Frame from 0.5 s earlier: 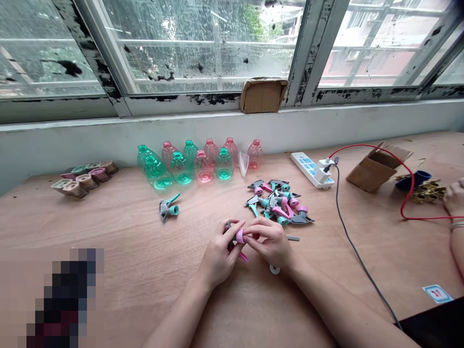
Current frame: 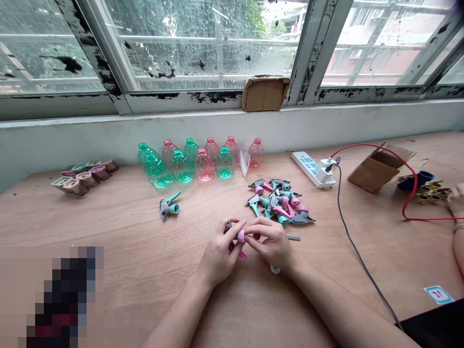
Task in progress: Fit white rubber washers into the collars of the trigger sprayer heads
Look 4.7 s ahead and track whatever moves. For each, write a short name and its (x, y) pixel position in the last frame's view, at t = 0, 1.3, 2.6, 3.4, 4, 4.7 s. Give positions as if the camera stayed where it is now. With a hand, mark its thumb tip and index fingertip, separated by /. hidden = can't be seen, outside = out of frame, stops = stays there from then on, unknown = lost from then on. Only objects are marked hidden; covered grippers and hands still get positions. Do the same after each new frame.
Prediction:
pink and grey trigger sprayer head: (239, 237) (252, 215) hidden hidden hidden hidden
teal and grey trigger sprayer head: (168, 206) (168, 206) (210, 214) (234, 230) stops
white rubber washer: (276, 269) (276, 269) hidden (236, 239) (239, 235) hidden
left hand: (241, 239)/(247, 221) (207, 216)/(205, 201) (212, 220)/(216, 216) (234, 228)/(236, 221) (233, 228)/(233, 224) (233, 234)/(235, 237)
right hand: (246, 236)/(241, 236) (259, 216)/(259, 206) (276, 267)/(272, 272) (234, 241)/(238, 247) (239, 236)/(242, 239) (239, 239)/(243, 237)

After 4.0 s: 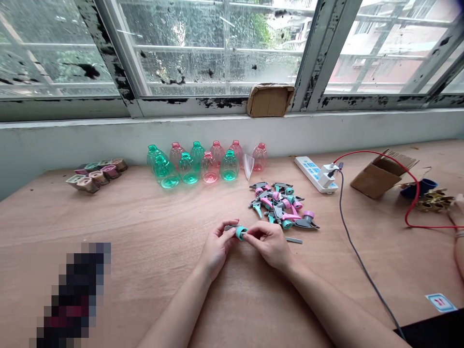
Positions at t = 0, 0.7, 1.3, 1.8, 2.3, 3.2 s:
left hand: (237, 228)/(237, 224) (237, 233)/(240, 237) (240, 234)/(236, 228) (236, 231)/(236, 228) (236, 232)/(237, 230) (228, 222)/(235, 226)
right hand: (243, 236)/(245, 239) (243, 239)/(247, 237) (247, 233)/(247, 232) (247, 235)/(241, 234) (247, 234)/(243, 233) (240, 245)/(235, 233)

